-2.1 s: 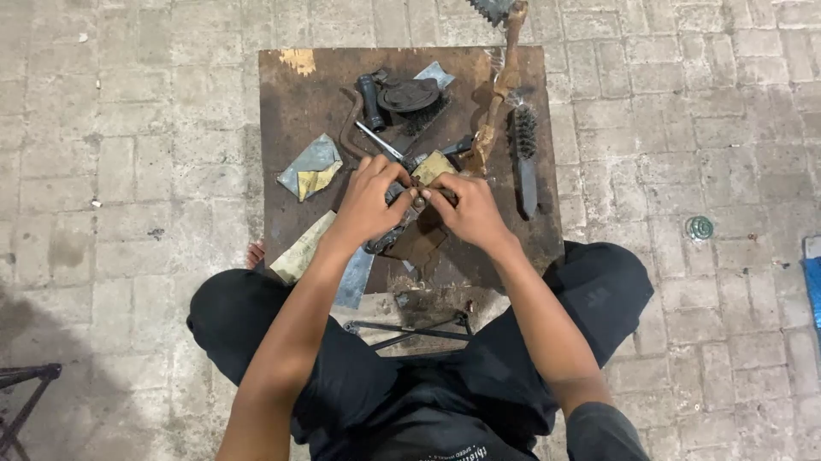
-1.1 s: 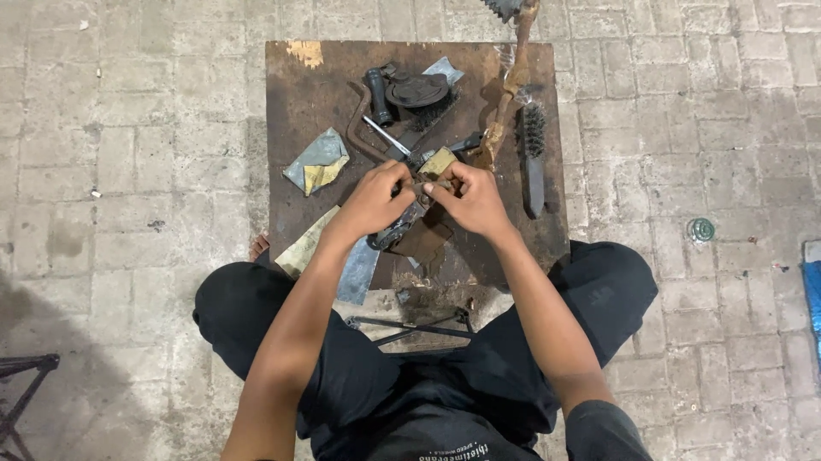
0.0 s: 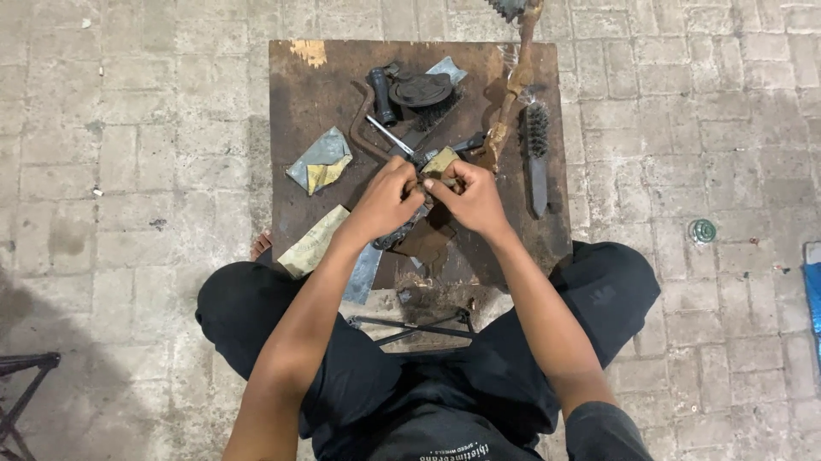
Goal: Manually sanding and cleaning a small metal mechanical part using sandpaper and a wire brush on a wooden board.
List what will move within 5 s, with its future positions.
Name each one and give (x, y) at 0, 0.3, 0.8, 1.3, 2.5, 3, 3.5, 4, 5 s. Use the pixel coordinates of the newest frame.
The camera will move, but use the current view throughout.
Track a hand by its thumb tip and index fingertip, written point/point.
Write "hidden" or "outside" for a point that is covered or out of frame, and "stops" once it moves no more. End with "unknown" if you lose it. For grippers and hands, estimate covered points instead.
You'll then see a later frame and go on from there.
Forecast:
small brown piece of sandpaper: (434, 183) (437, 185) (439, 182) (439, 184) (437, 188) (436, 186) (435, 184) (437, 187) (438, 202)
left hand: (416, 188)/(409, 196) (417, 186)/(413, 194) (418, 183)/(415, 192) (419, 186)/(412, 192) (421, 202)/(420, 191) (420, 192)/(427, 180) (421, 192)/(426, 179) (424, 196)/(425, 178) (425, 213)/(419, 186)
right hand: (431, 186)/(450, 195) (440, 183)/(455, 195) (439, 177)/(450, 192) (439, 179)/(450, 189) (433, 204)/(456, 203) (434, 208)/(448, 202) (437, 201)/(443, 190) stops

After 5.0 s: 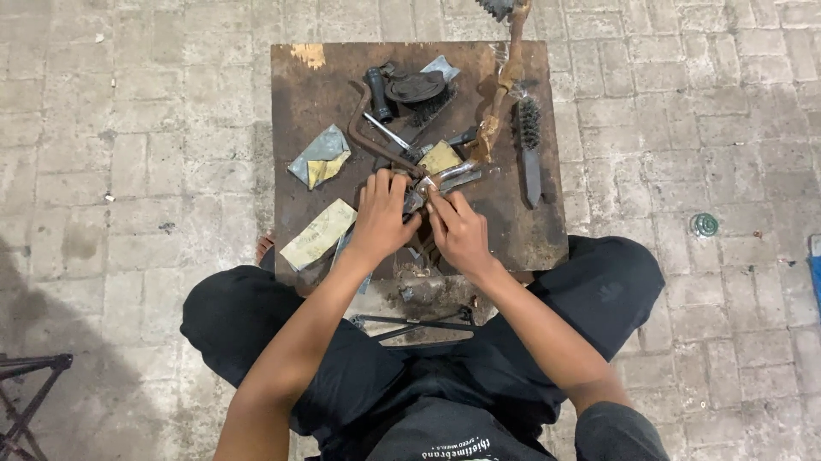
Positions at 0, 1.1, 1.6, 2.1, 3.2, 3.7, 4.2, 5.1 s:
small brown piece of sandpaper: (427, 201) (421, 192) (420, 190) (420, 191) (420, 185) (418, 186) (417, 187) (431, 186)
left hand: (416, 214)/(409, 188) (404, 219)/(408, 190) (404, 216)/(409, 194) (399, 212)/(405, 194) (395, 212)/(409, 194) (399, 207)/(409, 196) (394, 199)/(406, 194) (411, 202)/(406, 189)
right hand: (429, 205)/(427, 189) (426, 197)/(417, 193) (424, 197)/(417, 187) (423, 207)/(417, 191) (425, 202)/(418, 181) (425, 212)/(416, 186) (428, 224)/(417, 185) (441, 218)/(434, 180)

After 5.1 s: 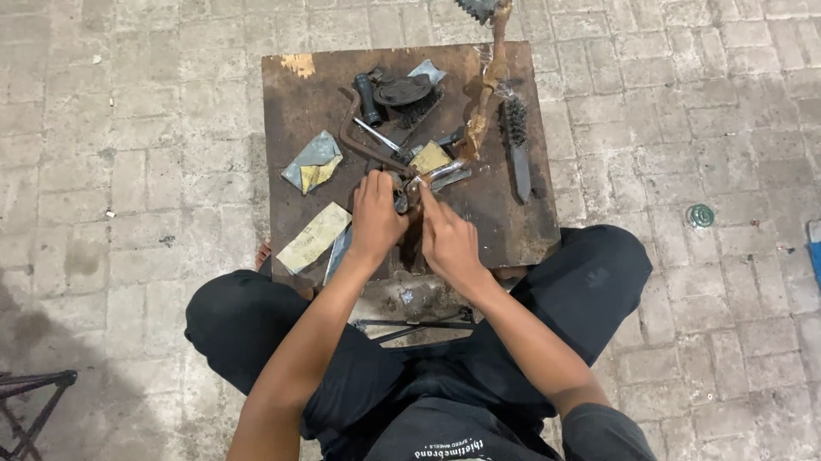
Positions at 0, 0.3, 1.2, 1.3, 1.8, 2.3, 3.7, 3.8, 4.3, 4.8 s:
small brown piece of sandpaper: (419, 187) (409, 189) (413, 185) (412, 182) (406, 176) (413, 167) (434, 170) stops
left hand: (403, 205)/(396, 192) (389, 200)/(396, 192) (409, 215)/(394, 186) (410, 216)/(393, 187) (407, 214)/(384, 183) (410, 201)/(391, 176) (413, 206)/(398, 184) stops
right hand: (431, 218)/(422, 180) (419, 221)/(407, 188) (427, 204)/(412, 185) (430, 202)/(411, 182) (431, 193)/(404, 180) (442, 180)/(411, 172) (428, 171)/(425, 169) (427, 173)/(425, 170) (421, 170)/(424, 168) (422, 165)/(426, 165)

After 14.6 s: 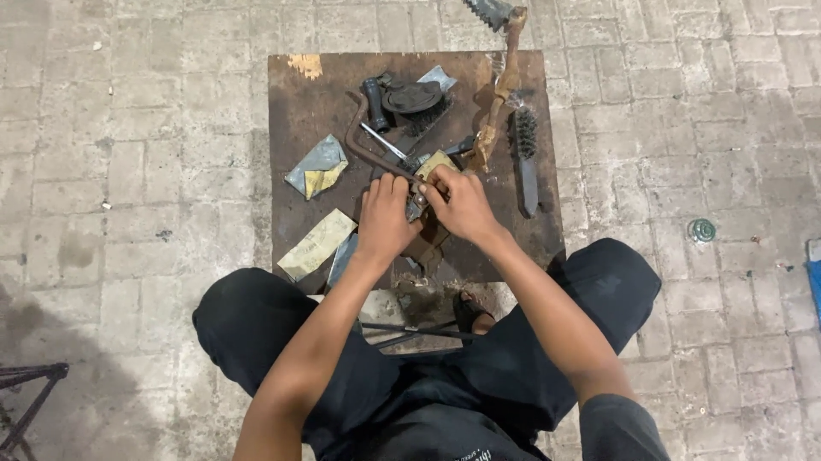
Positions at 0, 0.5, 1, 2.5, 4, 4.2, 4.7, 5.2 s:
small brown piece of sandpaper: (432, 188) (434, 188) (458, 185) (448, 222) (425, 230) (420, 232) (426, 243) (436, 239)
left hand: (418, 218)/(405, 197) (420, 221)/(406, 201) (423, 219)/(407, 198) (427, 215)/(403, 193) (406, 224)/(398, 191) stops
right hand: (427, 190)/(431, 191) (429, 191)/(433, 191) (459, 179)/(463, 179) (443, 220)/(449, 222) (432, 230)/(426, 228) (417, 238)/(413, 234) (433, 251)/(441, 261) (449, 240)/(442, 237)

